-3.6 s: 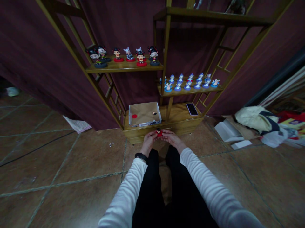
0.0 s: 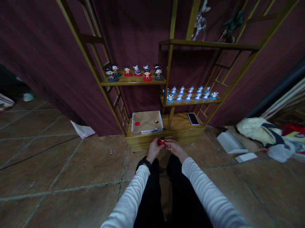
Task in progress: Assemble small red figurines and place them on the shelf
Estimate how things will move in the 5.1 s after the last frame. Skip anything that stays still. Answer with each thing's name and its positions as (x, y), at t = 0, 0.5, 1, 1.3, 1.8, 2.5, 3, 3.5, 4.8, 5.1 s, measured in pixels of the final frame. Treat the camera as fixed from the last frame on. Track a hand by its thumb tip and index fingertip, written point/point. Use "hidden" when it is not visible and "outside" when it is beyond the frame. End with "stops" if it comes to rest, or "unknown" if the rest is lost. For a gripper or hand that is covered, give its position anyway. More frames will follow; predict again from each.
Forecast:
small figurine on red base: (162, 141) (160, 142) (158, 143) (142, 110) (132, 73) (134, 76) stops
left hand: (164, 146)/(162, 141) (163, 147)/(161, 141) (161, 147)/(159, 142) (147, 114)/(142, 109) (138, 79)/(132, 77) (139, 81)/(131, 73) (138, 81)/(129, 72) (140, 109)/(137, 101) (134, 121)/(133, 120) (141, 121)/(141, 121)
right hand: (165, 143)/(165, 141) (164, 144)/(164, 143) (164, 145)/(163, 143) (166, 143)/(165, 141) (167, 141)/(166, 140) (168, 141)/(167, 141) (168, 140)/(167, 141) (165, 142)/(165, 142) (141, 122)/(141, 121) (146, 122)/(144, 121)

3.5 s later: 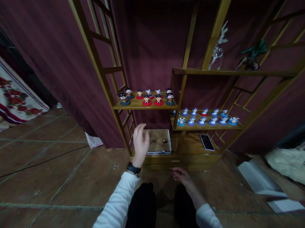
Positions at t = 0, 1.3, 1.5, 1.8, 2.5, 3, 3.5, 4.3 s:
red round base: hidden (144, 139) (149, 141) (150, 140) (151, 139) (158, 143) stops
left hand: (149, 134)/(147, 125) (142, 140)/(141, 138) (149, 140)/(149, 140) (151, 143)/(149, 140) (152, 142)/(150, 140) (161, 144)/(160, 142) stops
right hand: (174, 172)/(173, 171) (149, 141)/(149, 139) (154, 142)/(152, 141) (161, 141)/(157, 137) (158, 143)/(158, 140) (164, 144)/(165, 140) (163, 143)/(164, 141) (163, 145)/(162, 141)

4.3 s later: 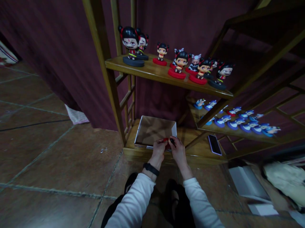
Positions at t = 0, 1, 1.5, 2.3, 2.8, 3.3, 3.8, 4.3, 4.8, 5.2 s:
red round base: (165, 140) (174, 157) (180, 202) (175, 185) (175, 194) (178, 189) (181, 188) (183, 189) (182, 191) (179, 189)
small black-haired figurine: (171, 141) (178, 154) (181, 192) (182, 187) (178, 187) (182, 184) (186, 185) (188, 187) (186, 186) (180, 183)
left hand: (169, 142)/(168, 141) (178, 158)/(176, 155) (182, 196)/(179, 190) (180, 192)/(173, 185) (179, 190)/(173, 187) (178, 195)/(179, 180) (176, 193)/(180, 178) (176, 195)/(180, 180) (179, 196)/(181, 181) (179, 190)/(180, 182)
right hand: (170, 142)/(169, 137) (178, 159)/(175, 155) (183, 199)/(179, 192) (181, 195)/(182, 187) (179, 194)/(180, 188) (184, 194)/(183, 183) (184, 192)/(183, 180) (185, 193)/(184, 180) (185, 192)/(184, 181) (184, 191)/(183, 182)

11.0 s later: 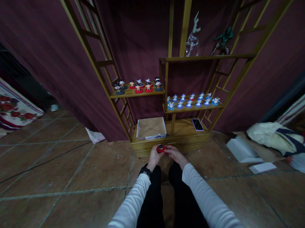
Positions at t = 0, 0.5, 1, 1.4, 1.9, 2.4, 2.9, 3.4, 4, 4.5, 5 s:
small black-haired figurine: (161, 148) (161, 148) (163, 148) (163, 148) (167, 148) (167, 150) (166, 149) (163, 148) stops

